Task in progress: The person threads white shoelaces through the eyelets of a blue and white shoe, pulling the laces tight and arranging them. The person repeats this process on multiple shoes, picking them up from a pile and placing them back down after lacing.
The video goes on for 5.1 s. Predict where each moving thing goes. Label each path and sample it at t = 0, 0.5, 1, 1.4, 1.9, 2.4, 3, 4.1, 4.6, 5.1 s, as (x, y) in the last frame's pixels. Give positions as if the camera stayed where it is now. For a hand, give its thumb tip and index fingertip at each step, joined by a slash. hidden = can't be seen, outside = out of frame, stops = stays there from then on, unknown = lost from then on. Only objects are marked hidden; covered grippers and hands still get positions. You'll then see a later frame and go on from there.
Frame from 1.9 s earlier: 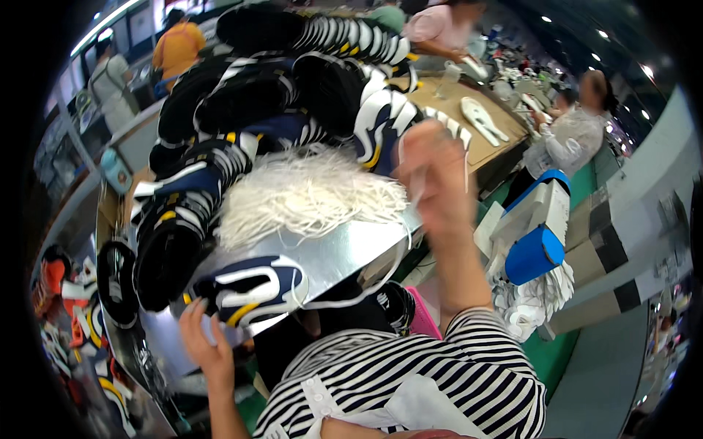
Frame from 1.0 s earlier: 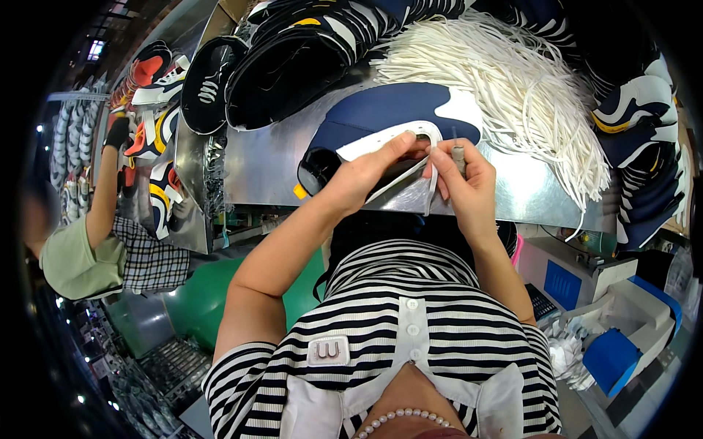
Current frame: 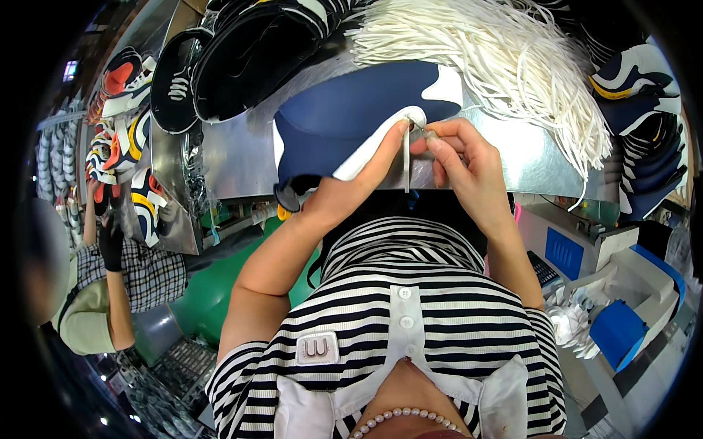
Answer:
navy and white shoe upper: (368, 123) (371, 115) (376, 120) (371, 108) (382, 123) (400, 114) (401, 117) (360, 126) (363, 134) (387, 137)
white shoelace: (406, 156) (407, 151) (420, 146) (423, 129) (445, 196) (431, 83) (443, 95) (404, 179) (414, 173) (371, 127)
small lacing hook tool: (428, 135) (467, 114) (500, 98) (440, 163) (494, 177) (456, 75) (436, 142) (487, 118) (481, 126) (503, 131)
left hand: (402, 134)/(402, 123) (392, 128)/(395, 127) (393, 157)/(390, 133) (399, 137)/(397, 116) (395, 144)/(393, 128) (419, 131)/(401, 126) (419, 126)/(403, 124) (394, 148)/(392, 142) (389, 130)/(388, 128) (260, 102)/(258, 92)
right hand: (430, 142)/(427, 137) (454, 139)/(461, 120) (471, 99)/(473, 92) (418, 174)/(419, 173) (468, 179)/(465, 173) (437, 83)/(438, 66) (438, 147)/(443, 145) (450, 126)/(465, 96) (449, 127)/(461, 116) (470, 135)/(479, 120)

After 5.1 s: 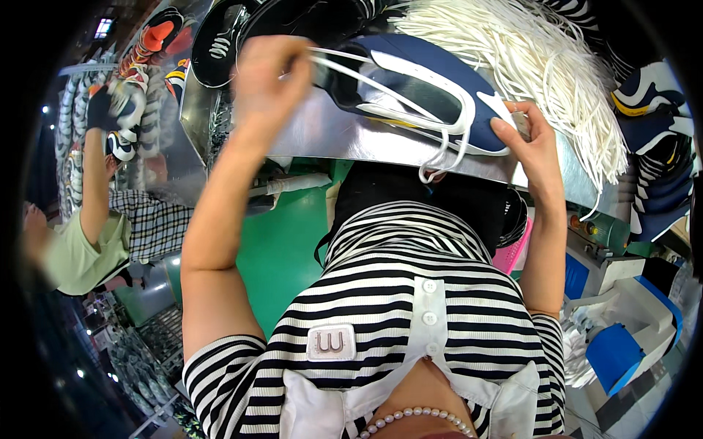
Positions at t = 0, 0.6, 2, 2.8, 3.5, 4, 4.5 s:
navy and white shoe upper: (417, 93) (462, 89) (440, 97) (437, 98) (441, 104) (440, 105) (432, 116)
white shoelace: (401, 101) (478, 136) (463, 151) (464, 151) (466, 159) (458, 157) (386, 52)
small lacing hook tool: (523, 123) (550, 132) (479, 119) (480, 127) (478, 129) (483, 94) (473, 86)
left hand: (301, 62)/(301, 53) (463, 148)/(465, 135) (453, 114)/(452, 111) (453, 117)/(452, 118) (456, 131)/(457, 127) (452, 126)/(450, 114) (229, 47)/(252, 13)
right hand: (492, 122)/(502, 112) (531, 120)/(537, 114) (463, 119)/(477, 103) (483, 131)/(483, 133) (479, 133)/(481, 135) (482, 102)/(482, 96) (472, 88)/(475, 87)

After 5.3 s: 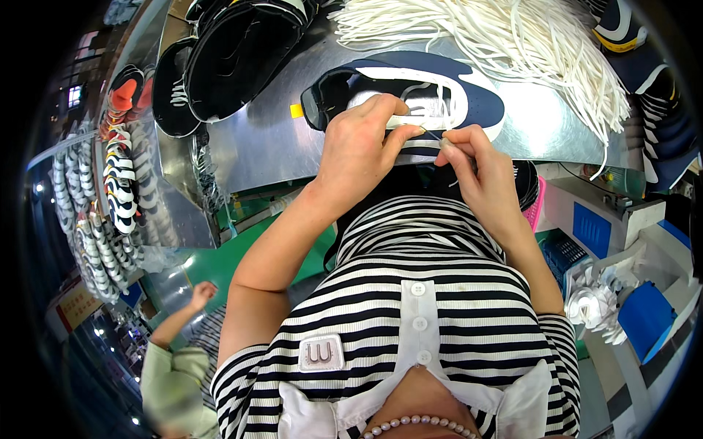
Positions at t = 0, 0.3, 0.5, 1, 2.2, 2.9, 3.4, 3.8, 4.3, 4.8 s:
navy and white shoe upper: (404, 103) (394, 91) (396, 93) (391, 103) (404, 117) (430, 115) (421, 92) (420, 96) (419, 84) (422, 66)
white shoelace: (431, 99) (431, 99) (419, 92) (415, 142) (438, 145) (459, 142) (451, 99) (455, 106) (449, 141) (468, 102)
small lacing hook tool: (444, 143) (425, 128) (427, 130) (432, 123) (439, 118) (477, 122) (515, 65) (512, 135) (449, 239) (486, 160)
left hand: (415, 130)/(400, 115) (415, 134)/(407, 123) (418, 142)/(412, 126) (410, 156)/(404, 141) (402, 120)/(381, 93) (426, 111)/(411, 82) (402, 83)/(384, 54) (433, 138)/(426, 107) (447, 109)/(434, 82) (442, 120)/(435, 92)
right hand: (445, 149)/(450, 142) (428, 131)/(434, 127) (433, 133)/(442, 124) (422, 128)/(418, 116) (438, 124)/(446, 117) (483, 141)/(484, 119) (501, 73)/(505, 66) (487, 122)/(500, 122) (445, 218)/(444, 208) (447, 161)/(445, 163)

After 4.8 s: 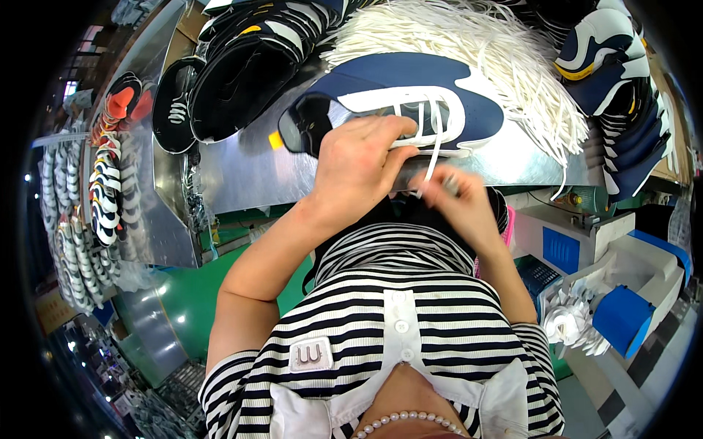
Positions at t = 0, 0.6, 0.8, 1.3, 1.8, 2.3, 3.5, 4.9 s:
navy and white shoe upper: (398, 106) (385, 122) (385, 120) (388, 121) (387, 116) (388, 128) (382, 139) (380, 137)
white shoelace: (435, 137) (423, 116) (426, 115) (432, 116) (432, 116) (429, 128) (405, 141) (408, 151)
small lacing hook tool: (450, 187) (454, 122) (458, 123) (452, 140) (431, 156) (423, 154) (444, 117) (414, 133)
left hand: (412, 152)/(407, 129) (406, 151)/(393, 131) (409, 152)/(394, 133) (410, 147)/(393, 136) (411, 150)/(398, 137) (407, 159)/(402, 149) (398, 153)/(377, 104) (393, 139)/(380, 115)
right hand: (417, 188)/(415, 190) (426, 118)/(426, 113) (428, 118)/(427, 113) (445, 148)/(454, 134) (432, 158)/(439, 162) (421, 157)/(429, 154) (415, 121)/(414, 113) (415, 135)/(421, 132)

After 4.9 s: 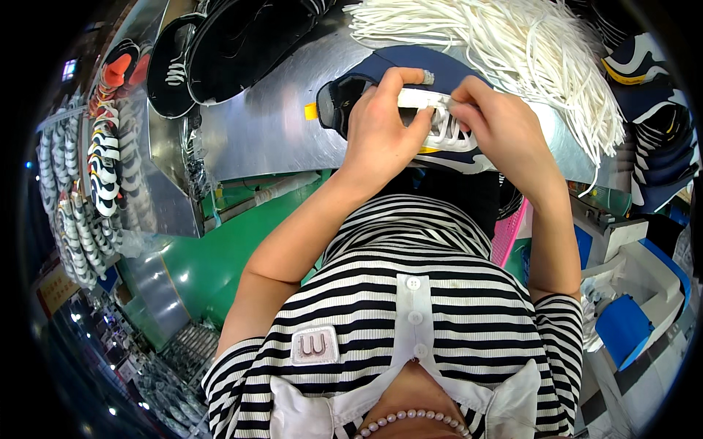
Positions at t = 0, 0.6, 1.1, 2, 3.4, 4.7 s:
white shoelace: (445, 125) (455, 126) (445, 132) (448, 124) (450, 106) (451, 113)
small lacing hook tool: (453, 105) (482, 115) (476, 120) (466, 127) (469, 130) (506, 85)
left hand: (428, 109)/(416, 80) (438, 113)/(415, 83) (432, 113)/(428, 84) (444, 115)/(434, 80) (426, 136)/(417, 114) (429, 152)/(418, 136)
right hand: (454, 108)/(461, 106) (481, 122)/(485, 115) (450, 110)/(455, 105) (460, 126)/(452, 101) (442, 121)/(440, 122) (497, 87)/(502, 75)

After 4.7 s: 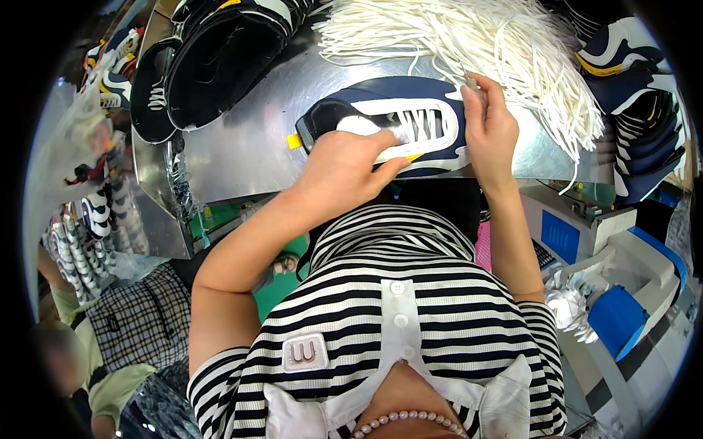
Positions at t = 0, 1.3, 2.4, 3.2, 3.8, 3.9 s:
navy and white shoe upper: (390, 125) (386, 146) (175, 60) (164, 66) stops
white shoelace: (418, 125) (386, 168) (172, 46) (171, 62) stops
small lacing hook tool: (475, 90) (470, 136) (379, 137) (437, 68) (355, 7) outside
navy and white shoe upper: (226, 66) (226, 66) (226, 66) (200, 85) (293, 123) (292, 123)
white shoelace: hidden hidden hidden (419, 76) (379, 52) (364, 46)
left hand: (400, 165)/(389, 150) (391, 188)/(385, 176) (194, 59)/(196, 44) (158, 138)/(151, 136) (317, 164)/(307, 143) (306, 154)/(299, 134)
right hand: (465, 93)/(470, 81) (452, 143)/(438, 120) (369, 146)/(370, 145) (418, 71)/(421, 66) (325, 36)/(328, 26) (319, 17)/(320, 7)

